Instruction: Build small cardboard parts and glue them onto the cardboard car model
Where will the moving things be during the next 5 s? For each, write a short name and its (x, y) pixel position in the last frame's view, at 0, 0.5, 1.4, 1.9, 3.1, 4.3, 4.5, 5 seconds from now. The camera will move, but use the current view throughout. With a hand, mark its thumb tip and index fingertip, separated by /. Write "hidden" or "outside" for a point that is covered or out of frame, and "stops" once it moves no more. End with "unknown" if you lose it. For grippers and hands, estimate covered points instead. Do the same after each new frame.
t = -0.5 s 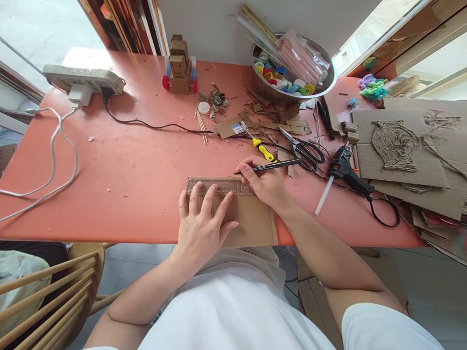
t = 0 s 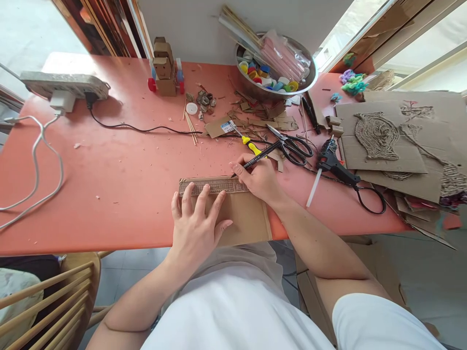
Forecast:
rectangular brown cardboard sheet: (223, 211) (223, 211) (223, 211) (223, 211) (220, 210) (208, 213) (208, 213) (212, 222)
clear plastic ruler: (219, 187) (219, 186) (220, 186) (219, 187) (230, 173) (247, 173) (248, 173) (220, 225)
black marker pen: (257, 158) (253, 161) (253, 161) (252, 162) (263, 197) (291, 202) (292, 203) (291, 247)
left hand: (223, 213)/(222, 192) (224, 214)/(223, 193) (224, 214)/(224, 193) (225, 214)/(224, 192) (233, 233)/(250, 216) (212, 207)/(206, 177) (194, 204)/(177, 174) (192, 196)/(190, 174)
right hand: (221, 159)/(237, 174) (215, 165)/(234, 173) (215, 166)/(235, 173) (214, 166)/(234, 174) (248, 183)/(251, 192) (274, 184)/(282, 196) (272, 186)/(283, 198) (258, 225)/(273, 236)

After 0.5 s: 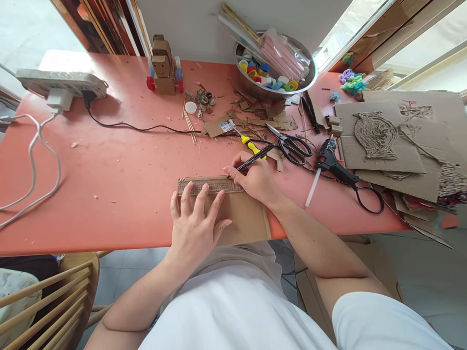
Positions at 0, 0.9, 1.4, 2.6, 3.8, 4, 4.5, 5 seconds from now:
rectangular brown cardboard sheet: (223, 210) (223, 210) (223, 210) (219, 209) (207, 212) (207, 212) (211, 221) (201, 231)
clear plastic ruler: (218, 186) (218, 186) (218, 186) (229, 172) (246, 173) (247, 173) (219, 225) (232, 189)
black marker pen: (252, 160) (252, 161) (251, 162) (262, 196) (289, 201) (290, 202) (289, 245) (286, 202)
left hand: (223, 214)/(222, 192) (223, 214)/(222, 192) (224, 214)/(223, 192) (231, 233)/(249, 216) (210, 206)/(205, 177) (193, 204)/(175, 174) (191, 195)/(189, 174) (188, 194)/(188, 178)
right hand: (213, 164)/(233, 173) (214, 165)/(234, 172) (213, 166)/(233, 173) (247, 183)/(250, 192) (273, 184)/(281, 196) (271, 185)/(282, 197) (257, 225)/(272, 235) (261, 191)/(270, 198)

